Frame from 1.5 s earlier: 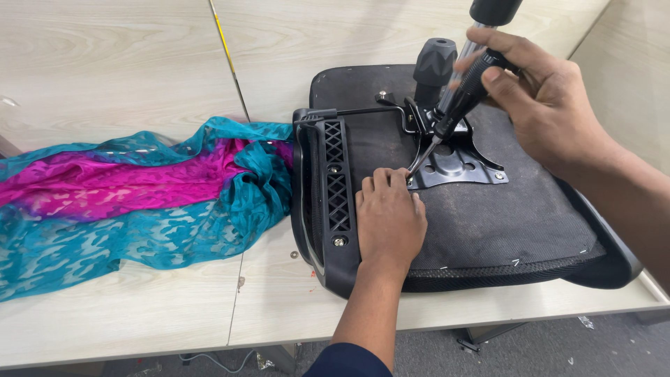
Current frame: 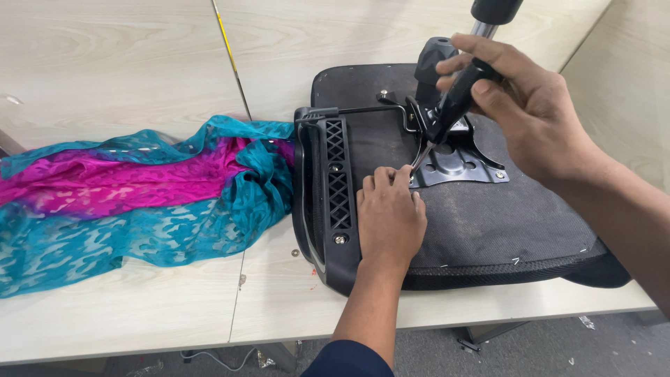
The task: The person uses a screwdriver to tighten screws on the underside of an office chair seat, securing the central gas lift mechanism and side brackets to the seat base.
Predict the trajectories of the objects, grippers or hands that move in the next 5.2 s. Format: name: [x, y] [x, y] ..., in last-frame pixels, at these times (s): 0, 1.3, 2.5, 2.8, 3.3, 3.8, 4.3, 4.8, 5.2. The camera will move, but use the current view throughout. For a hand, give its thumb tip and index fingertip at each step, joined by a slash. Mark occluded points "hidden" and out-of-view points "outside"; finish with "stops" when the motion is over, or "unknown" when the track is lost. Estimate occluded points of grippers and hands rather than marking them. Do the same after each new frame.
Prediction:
black-handled screwdriver: [452, 111] [456, 126] [445, 107] [449, 101] [453, 111] [456, 107] [458, 106] [450, 109] [448, 108]
right hand: [481, 88]/[462, 51] [458, 115]/[456, 79] [442, 95]/[433, 64] [454, 88]/[440, 55] [455, 91]/[442, 67] [460, 87]/[445, 60] [482, 89]/[461, 52] [450, 99]/[436, 66] [448, 93]/[439, 59]

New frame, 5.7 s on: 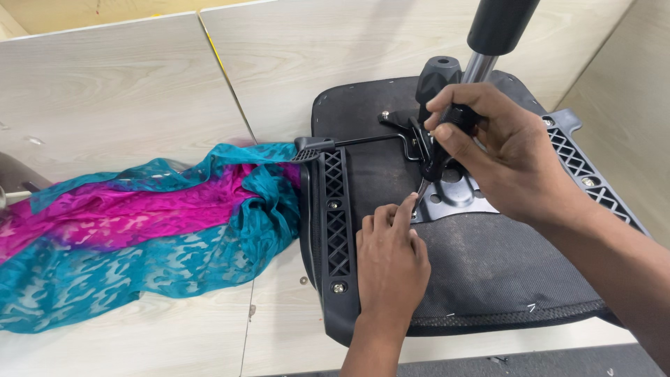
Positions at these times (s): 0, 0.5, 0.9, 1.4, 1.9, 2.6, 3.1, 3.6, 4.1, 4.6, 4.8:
black-handled screwdriver: [441, 152] [436, 155] [423, 150] [431, 153] [443, 149] [447, 149] [451, 147] [446, 155] [450, 159] [452, 159] [446, 158]
right hand: [438, 130]/[427, 106] [441, 133]/[426, 114] [403, 149]/[397, 132] [444, 142]/[425, 108] [459, 136]/[445, 100] [459, 138]/[445, 107] [478, 134]/[457, 102] [451, 146]/[436, 106] [446, 147]/[436, 115] [454, 141]/[439, 106] [463, 145]/[445, 112]

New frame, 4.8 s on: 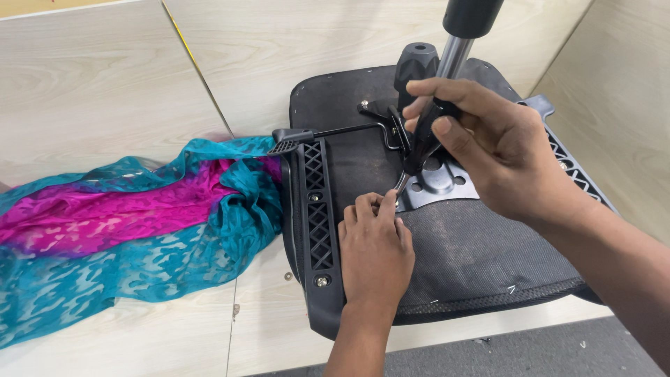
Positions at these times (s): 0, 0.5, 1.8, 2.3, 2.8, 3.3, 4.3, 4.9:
right hand: [439, 130]/[420, 97] [426, 128]/[410, 94] [419, 128]/[406, 94] [423, 132]/[412, 98] [423, 136]/[416, 98] [446, 137]/[430, 91] [418, 137]/[403, 98] [441, 134]/[420, 94]

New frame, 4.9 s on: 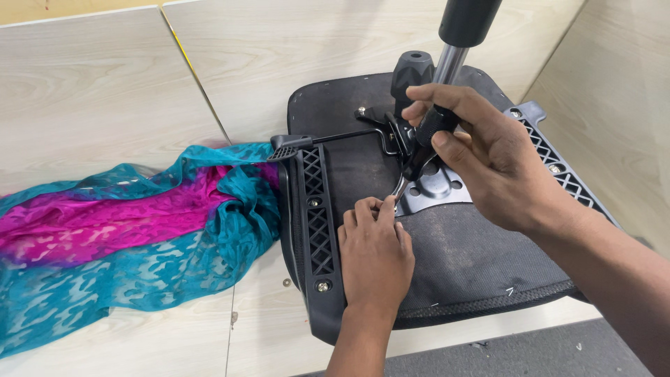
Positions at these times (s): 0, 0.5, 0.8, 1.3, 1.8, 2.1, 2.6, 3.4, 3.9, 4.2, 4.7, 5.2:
black-handled screwdriver: [424, 149] [428, 143] [433, 144] [424, 148] [408, 148] [412, 145] [413, 146] [398, 159] [429, 149] [468, 142] [514, 107] [541, 81]
black office chair: [437, 195] [437, 195] [437, 195] [437, 195] [437, 195] [437, 195] [437, 195] [437, 195] [437, 195] [430, 174] [398, 154] [363, 140]
left hand: [397, 227]/[386, 199] [396, 226]/[387, 199] [397, 226]/[387, 199] [398, 226]/[387, 200] [397, 227]/[384, 201] [398, 226]/[384, 202] [398, 227]/[384, 203] [400, 231]/[380, 204] [401, 230]/[383, 202] [398, 209]/[383, 188] [407, 179]/[367, 166] [480, 144]/[448, 133]
right hand: [437, 140]/[418, 101] [448, 130]/[435, 91] [444, 129]/[431, 92] [430, 141]/[417, 93] [398, 144]/[389, 108] [402, 139]/[393, 102] [405, 144]/[404, 110] [400, 166]/[387, 122] [423, 149]/[441, 97] [472, 147]/[486, 109] [525, 102]/[538, 64] [556, 71]/[567, 42]

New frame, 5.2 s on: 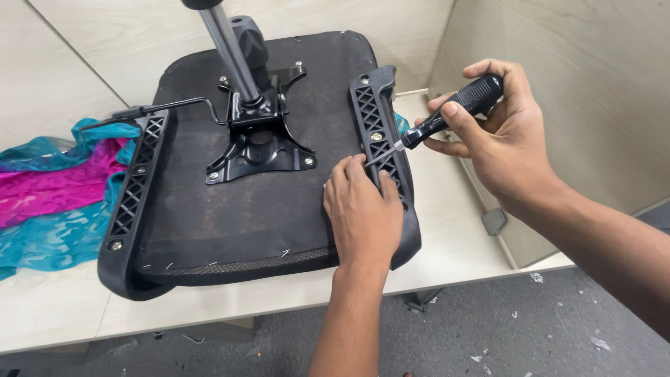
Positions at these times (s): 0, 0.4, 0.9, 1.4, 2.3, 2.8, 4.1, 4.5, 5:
black-handled screwdriver: [440, 117] [473, 102] [463, 93] [452, 86] [412, 69] [379, 84] [377, 39] [377, 41] [371, 45]
black office chair: [262, 163] [268, 171] [270, 191] [294, 207] [321, 215] stops
left hand: [384, 177]/[360, 160] [407, 167]/[374, 148] [406, 163]/[382, 155] [396, 163]/[381, 151] [394, 165]/[372, 150] [385, 150]/[369, 136] [386, 145]/[359, 127] stops
right hand: [453, 109]/[466, 77] [486, 90]/[503, 61] [476, 77]/[487, 50] [462, 65]/[471, 37] [401, 63]/[401, 15] [370, 83]/[345, 28] [372, 33]/outside [370, 36]/outside [369, 27]/outside

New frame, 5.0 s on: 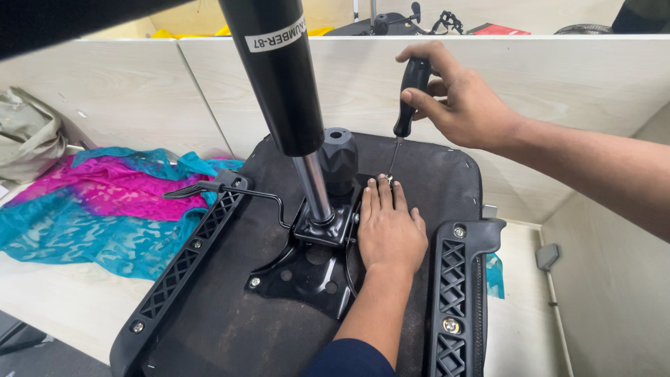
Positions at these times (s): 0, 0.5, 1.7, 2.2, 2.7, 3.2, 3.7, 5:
black-handled screwdriver: [407, 111] [384, 126] [403, 117] [407, 115] [407, 118] [409, 120] stops
left hand: [415, 209]/[391, 181] [419, 235]/[393, 204] [416, 241]/[396, 210] [417, 243]/[395, 212] stops
right hand: [406, 95]/[403, 59] [387, 110]/[366, 82] [417, 94]/[387, 52] [420, 96]/[391, 53] [422, 104]/[397, 70] [425, 104]/[403, 70] [418, 105]/[392, 61] [418, 107]/[397, 83]

